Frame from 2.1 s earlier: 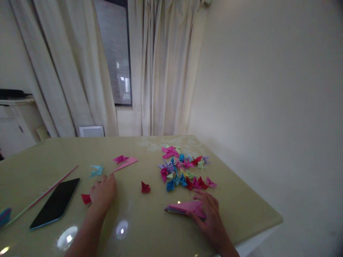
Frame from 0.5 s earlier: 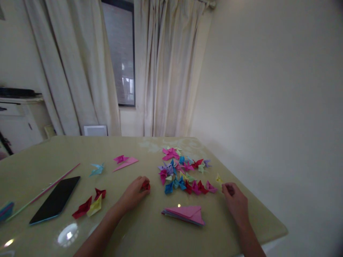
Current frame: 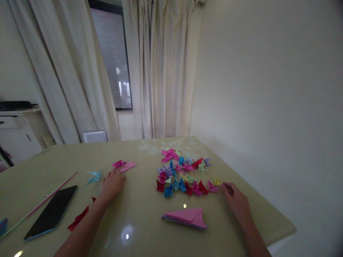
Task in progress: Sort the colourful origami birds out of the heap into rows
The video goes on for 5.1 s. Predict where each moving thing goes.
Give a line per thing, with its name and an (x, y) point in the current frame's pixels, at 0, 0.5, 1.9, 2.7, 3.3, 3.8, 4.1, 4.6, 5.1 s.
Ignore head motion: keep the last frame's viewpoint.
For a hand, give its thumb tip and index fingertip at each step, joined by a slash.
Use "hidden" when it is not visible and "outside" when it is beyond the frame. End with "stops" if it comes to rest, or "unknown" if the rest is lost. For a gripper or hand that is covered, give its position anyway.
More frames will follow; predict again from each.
pink paper plane: (127, 167) (136, 175) (190, 214) (188, 221) (183, 216) stops
stack of paper planes: (186, 218) (186, 218) (186, 218) (189, 226) (183, 221) (183, 220) (181, 221) (184, 220) (184, 220)
yellow origami boat: (91, 217) (91, 217) (91, 217) (91, 217) (91, 217) (130, 220) (154, 221) (187, 200) (222, 183)
long red origami boat: (78, 220) (78, 220) (78, 220) (78, 220) (78, 220) (78, 220) (78, 220) (78, 220) (91, 216)
left hand: (123, 175)/(122, 171) (125, 182)/(128, 182) (175, 217)/(182, 209) (177, 224)/(180, 225) (158, 224)/(168, 211) (104, 215)/(108, 217) (150, 220)/(150, 222) (139, 208)/(140, 198) (92, 217)/(95, 211)
right hand: (222, 184)/(222, 185) (223, 183)/(224, 181) (206, 211)/(200, 214) (185, 231)/(188, 220) (188, 230)/(186, 217) (188, 227)/(185, 207) (184, 228)/(181, 210) (196, 203)/(192, 202) (229, 184)/(228, 184)

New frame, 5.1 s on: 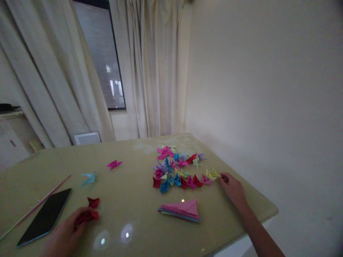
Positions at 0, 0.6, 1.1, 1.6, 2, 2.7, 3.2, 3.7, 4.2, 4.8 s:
long red origami boat: (87, 216) (155, 208) (190, 171) (191, 173) hidden hidden hidden hidden hidden hidden
small red origami boat: (93, 203) (93, 203) (121, 197) (152, 192) (171, 176) (188, 173) stops
light blue origami bird: (89, 178) (89, 178) (89, 178) (89, 178) (89, 178) (111, 178) (138, 169) (149, 161) (148, 166) (148, 166)
small magenta origami bird: (114, 164) (114, 164) (114, 164) (114, 164) (114, 164) (114, 164) (114, 164) (114, 164) (118, 163) (151, 162)
left hand: (88, 218)/(91, 212) (160, 214)/(164, 204) (102, 204)/(105, 201) (153, 197)/(155, 181) (145, 180)/(146, 166) (110, 178)/(111, 174) (138, 167)/(138, 169) (149, 155)/(151, 164) (122, 160)/(119, 158) (150, 162)/(149, 157)
right hand: (221, 175)/(220, 175) (165, 210)/(159, 210) (194, 170)/(192, 170) (157, 193)/(158, 185) (175, 175)/(176, 178) (192, 172)/(190, 172) (192, 174)/(190, 175) (192, 172)/(191, 175) stops

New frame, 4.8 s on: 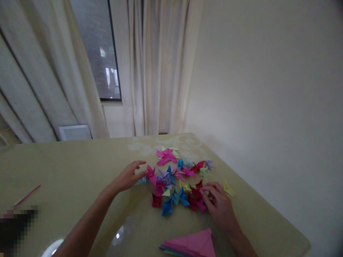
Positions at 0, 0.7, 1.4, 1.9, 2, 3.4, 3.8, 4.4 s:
small magenta origami bird: (151, 173) (159, 177) stops
left hand: (149, 172)/(147, 164) (136, 185)/(131, 196) (143, 193)/(130, 206) (146, 195)/(132, 208) (147, 195)/(133, 209) (152, 200)/(137, 215) (154, 202)/(140, 218) (152, 201)/(142, 217)
right hand: (202, 190)/(200, 193) (206, 189)/(212, 203) (201, 190)/(207, 206) (202, 191)/(209, 207) (203, 191)/(209, 208) (203, 194)/(208, 209) (203, 194)/(208, 209) (206, 197)/(211, 212)

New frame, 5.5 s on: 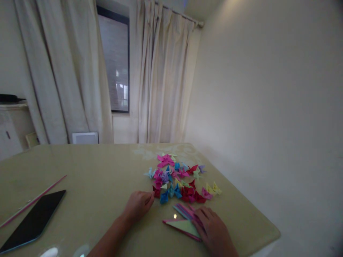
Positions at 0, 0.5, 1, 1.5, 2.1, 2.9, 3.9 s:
small red origami boat: (156, 193) (156, 193) (156, 193) (156, 193) (152, 198) (145, 206) hidden
pink paper plane: (191, 213) (198, 193) (193, 180) hidden hidden hidden hidden
stack of paper planes: (188, 221) (199, 207) (191, 188) (192, 185) (193, 182) hidden hidden
large magenta origami pinwheel: (165, 161) (165, 161) (165, 161) (154, 157) (131, 157) (131, 157) (123, 175)
large pale green origami pinwheel: (173, 157) (173, 157) (173, 157) (173, 157) (173, 157) (173, 157) (130, 176)
blue origami bird: (164, 198) (164, 198) (161, 192) (158, 187) (157, 189) hidden hidden
light blue paper plane: hidden (198, 215) (178, 186) stops
left hand: (153, 193)/(146, 206) (197, 244)/(195, 223) (178, 201)/(174, 199) (183, 209)/(179, 197) (177, 198)/(176, 197) (178, 199)/(174, 191) (126, 199)/(123, 186)
right hand: (194, 220)/(192, 215) (196, 195)/(199, 179) (184, 164)/(185, 158) (157, 156)/(159, 152) (172, 150)/(172, 147) (145, 170)/(145, 173) (170, 171)/(168, 163)

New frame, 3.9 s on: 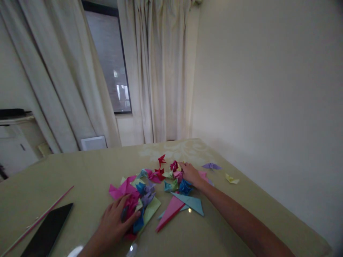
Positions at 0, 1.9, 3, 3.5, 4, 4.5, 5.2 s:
large magenta origami pinwheel: (124, 191) (137, 221) (114, 253) (114, 253) (114, 253) (114, 253) (166, 218)
large pale green origami pinwheel: (137, 184) (115, 207) stops
light blue paper plane: hidden hidden (171, 187) (160, 173) (162, 204) (162, 204) hidden
red paper plane: hidden hidden (169, 194) (166, 187) (166, 179) (138, 180) (139, 188)
left hand: (136, 210)/(131, 194) (175, 209)/(172, 200) (151, 195)/(155, 189) (151, 192)/(152, 201) (149, 192)/(150, 203) (123, 186)/(124, 183) (179, 244)/(178, 203)
right hand: (180, 172)/(177, 163) (184, 208)/(183, 197) (180, 177)/(178, 188) (173, 182)/(170, 187) (167, 190)/(170, 187) (182, 174)/(183, 166) (171, 186)/(172, 172)

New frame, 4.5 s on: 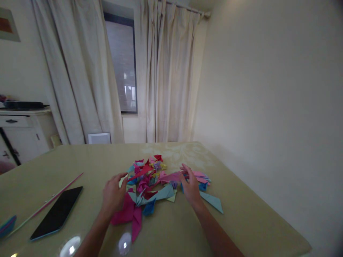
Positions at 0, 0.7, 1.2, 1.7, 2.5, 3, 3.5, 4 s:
large magenta origami pinwheel: (129, 214) (162, 201) (162, 167) (153, 164) (150, 172) (148, 178) (139, 171) (134, 169)
large pale green origami pinwheel: (122, 189) (122, 189) (122, 189) (122, 189) (161, 201) (162, 191) (163, 185) (163, 185)
red paper plane: (140, 173) (141, 181) (141, 181) (141, 181) (141, 181) (141, 181) (145, 181) (150, 181)
left hand: (128, 176)/(128, 174) (173, 232)/(175, 196) (163, 175)/(160, 160) (147, 172)/(146, 168) (145, 252)/(166, 226) (155, 202)/(164, 188) (150, 189)/(150, 183) (143, 183)/(144, 178)
right hand: (180, 170)/(181, 164) (170, 181)/(171, 169) (173, 165)/(176, 157) (169, 170)/(171, 160) (167, 193)/(166, 174) (181, 187)/(184, 171) unknown

